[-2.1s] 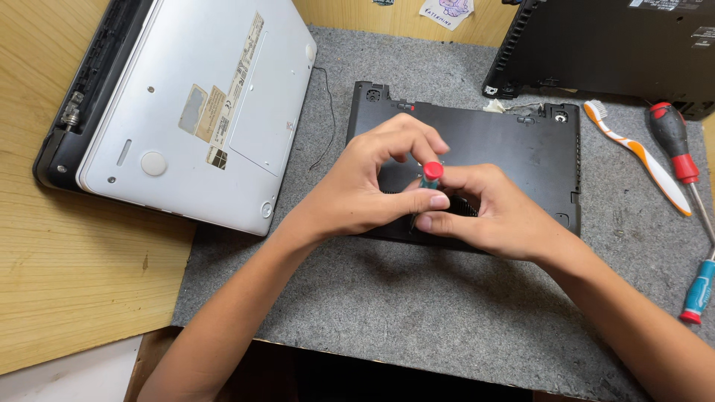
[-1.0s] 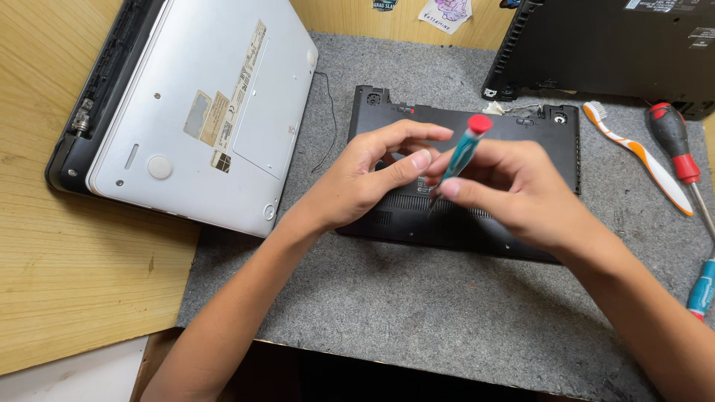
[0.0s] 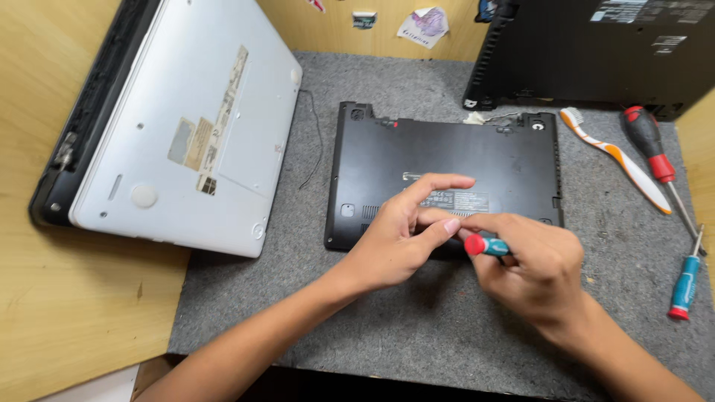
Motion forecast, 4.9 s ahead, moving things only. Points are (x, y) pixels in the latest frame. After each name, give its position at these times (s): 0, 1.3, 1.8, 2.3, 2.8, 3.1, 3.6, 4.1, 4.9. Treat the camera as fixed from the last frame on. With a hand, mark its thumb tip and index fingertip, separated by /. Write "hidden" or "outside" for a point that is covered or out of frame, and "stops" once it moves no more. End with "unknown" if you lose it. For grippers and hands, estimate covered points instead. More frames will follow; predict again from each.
teal precision screwdriver with red cap: (492, 247) (643, 177) (588, 184) (642, 151) (597, 180) (654, 173) (657, 173) (663, 176) (660, 170)
black laptop: (445, 182) (465, 186) (460, 186) (452, 180) (452, 191) (464, 163) (463, 158) (455, 156) (446, 159)
left hand: (458, 221)/(471, 186) (465, 250)/(465, 189) (423, 188)/(391, 132) (417, 181)/(386, 123) (398, 148)/(347, 108) (315, 111)/(317, 89) (336, 118)/(318, 75) (324, 113)/(305, 78) (278, 125)/(272, 74)
right hand: (476, 228)/(465, 222) (621, 182)/(652, 204) (567, 182)/(572, 193) (623, 141)/(625, 120) (602, 159)/(578, 174) (673, 153)/(650, 177) (682, 150)/(660, 173) (701, 152)/(670, 180) (698, 156)/(658, 167)

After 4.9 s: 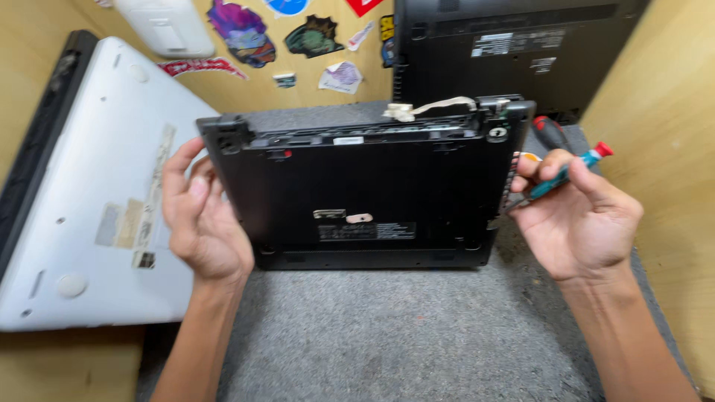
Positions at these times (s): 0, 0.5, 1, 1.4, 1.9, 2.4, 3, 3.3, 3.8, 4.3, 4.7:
teal precision screwdriver with red cap: (559, 179) (545, 185) (535, 196) (623, 167) (516, 203) (522, 220) stops
smaller teal screwdriver with red cap: (628, 261) (628, 261) (628, 261) (628, 261) (628, 261) (632, 265) (476, 333) (475, 333) (468, 336) stops
black laptop: (366, 195) (388, 208) (395, 223) stops
left hand: (202, 188)/(198, 142) (264, 172)/(263, 151) (295, 183)/(289, 166) (365, 243)/(343, 170) (414, 301)/(426, 245) (415, 300)/(422, 247) (405, 299)/(412, 244) (402, 299)/(411, 249) (403, 297)/(406, 248) stops
right hand: (577, 164)/(550, 178) (548, 166)/(533, 179) (525, 178)/(516, 190) (604, 150)/(586, 154) (516, 210)/(537, 195) (631, 285)/(639, 266) (493, 348)/(478, 337) (496, 349)/(481, 339) (489, 351)/(470, 346) stops

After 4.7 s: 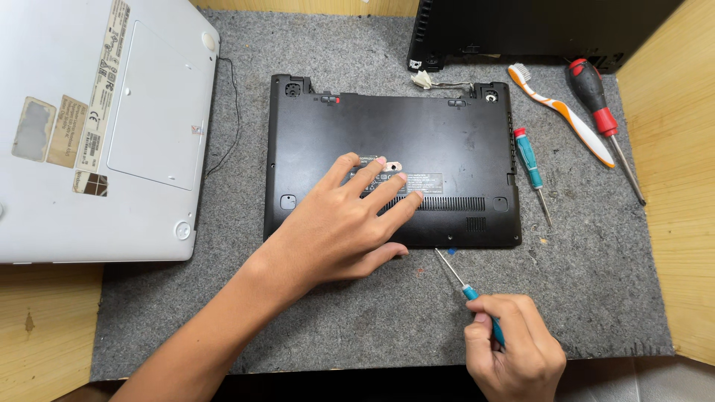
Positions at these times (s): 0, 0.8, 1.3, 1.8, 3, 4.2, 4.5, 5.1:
smaller teal screwdriver with red cap: (473, 296) (460, 294) (476, 249) (452, 288) (447, 285) (454, 286) (453, 285) (460, 281)
left hand: (404, 252)/(413, 195) (401, 256)/(416, 197) (402, 253)/(412, 203) (401, 245)/(400, 210) (402, 245)/(398, 220) (416, 207)/(418, 199) (422, 147)/(432, 146) outside
right hand: (489, 309)/(471, 306) (463, 297)/(449, 294) (457, 241)/(459, 241) (447, 283)/(448, 285) (442, 281)/(444, 281) (440, 276)/(450, 289) (444, 276)/(458, 294) (450, 273)/(458, 287)

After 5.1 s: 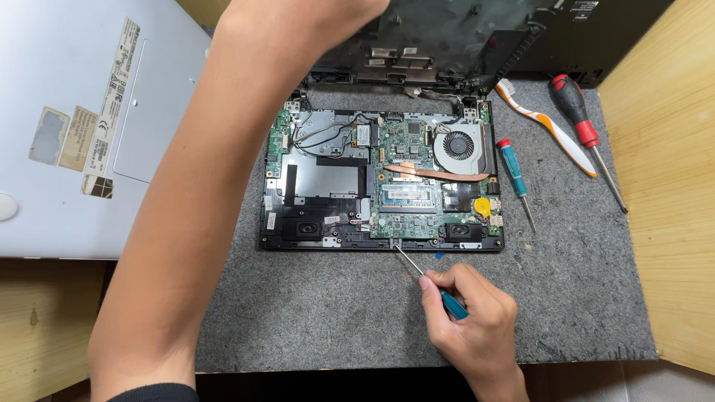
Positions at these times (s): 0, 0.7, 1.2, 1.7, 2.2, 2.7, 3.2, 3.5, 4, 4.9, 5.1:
teal precision screwdriver with red cap: (517, 183) (517, 183) (517, 183) (517, 170) (532, 155) (534, 154) (501, 159) (488, 164) (484, 163) (478, 161) (521, 148)
smaller teal screwdriver with red cap: (436, 287) (453, 288) (597, 237) hidden hidden hidden hidden (586, 236) stops
left hand: (373, 27)/(376, 27) (351, 32)/(340, 15) (277, 93)/(269, 66) (239, 95)/(266, 86) (227, 93)/(251, 88) (272, 109)/(270, 127) (358, 232)/(346, 221) (358, 226)/(345, 222) (360, 235)/(351, 223) (343, 235)/(337, 236) (365, 241)/(350, 229)
right hand: (427, 279)/(435, 292) (446, 284)/(450, 278) (586, 244)/(602, 219) (513, 173)/(525, 165) (524, 153)/(542, 141) (520, 149)/(532, 130) (488, 156)/(494, 135) (474, 159)/(479, 140) (472, 162)/(477, 142) (467, 165)/(478, 152) (510, 154)/(521, 133)

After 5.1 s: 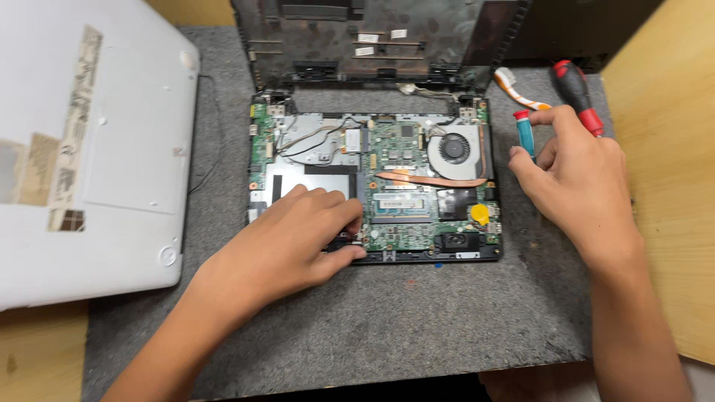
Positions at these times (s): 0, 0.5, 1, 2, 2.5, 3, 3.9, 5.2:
teal precision screwdriver with red cap: (527, 148) (513, 181) stops
orange and white toothbrush: (541, 107) (553, 111) (579, 99) (433, 220) (432, 226) (435, 227) (429, 217) (629, 107)
left hand: (360, 254)/(344, 242) (362, 251)/(354, 249) (361, 246)/(347, 246) (357, 240)/(355, 240) (352, 235)/(355, 239) (354, 235)/(355, 238) (351, 232)/(351, 233) (359, 239)/(345, 233)
right hand: (515, 156)/(528, 132) (557, 130)/(570, 113) (585, 118)/(592, 97) (466, 203)/(489, 230) (465, 203)/(487, 232) (465, 206)/(491, 232) (462, 196)/(482, 227) (625, 128)/(643, 111)

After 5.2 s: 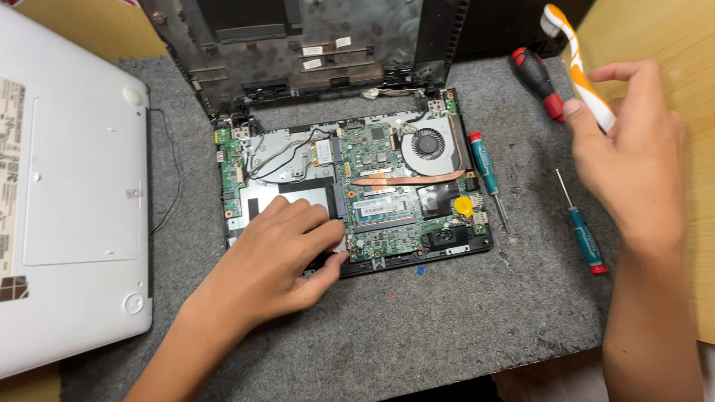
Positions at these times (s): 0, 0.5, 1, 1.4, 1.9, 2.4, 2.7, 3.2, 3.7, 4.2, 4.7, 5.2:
teal precision screwdriver with red cap: (488, 179) (488, 179) (525, 117) (510, 154) (418, 234) (405, 227) (382, 224) (384, 249) (373, 247) (384, 242) (366, 230) (340, 224)
orange and white toothbrush: (581, 80) (509, 117) (508, 128) stops
left hand: (340, 255)/(324, 252) (331, 246)/(354, 232) (360, 283)/(341, 287) (353, 247)/(360, 239) (352, 261)/(378, 241) (360, 278)/(374, 218) (361, 243)/(378, 170) (403, 252)/(412, 234) (379, 266)/(402, 232) (374, 253)/(396, 227) (370, 256)/(380, 218) (365, 234)/(333, 218)
right hand: (581, 101)/(594, 83) (488, 157)/(499, 130) (518, 118)/(549, 82) (523, 143)/(555, 131) (410, 249)/(451, 218) (394, 241)/(426, 214) (377, 243)/(382, 221) (380, 258)/(393, 236) (376, 258)/(355, 235) (371, 255)/(353, 237) (373, 248)/(374, 233) (416, 196)/(411, 193)

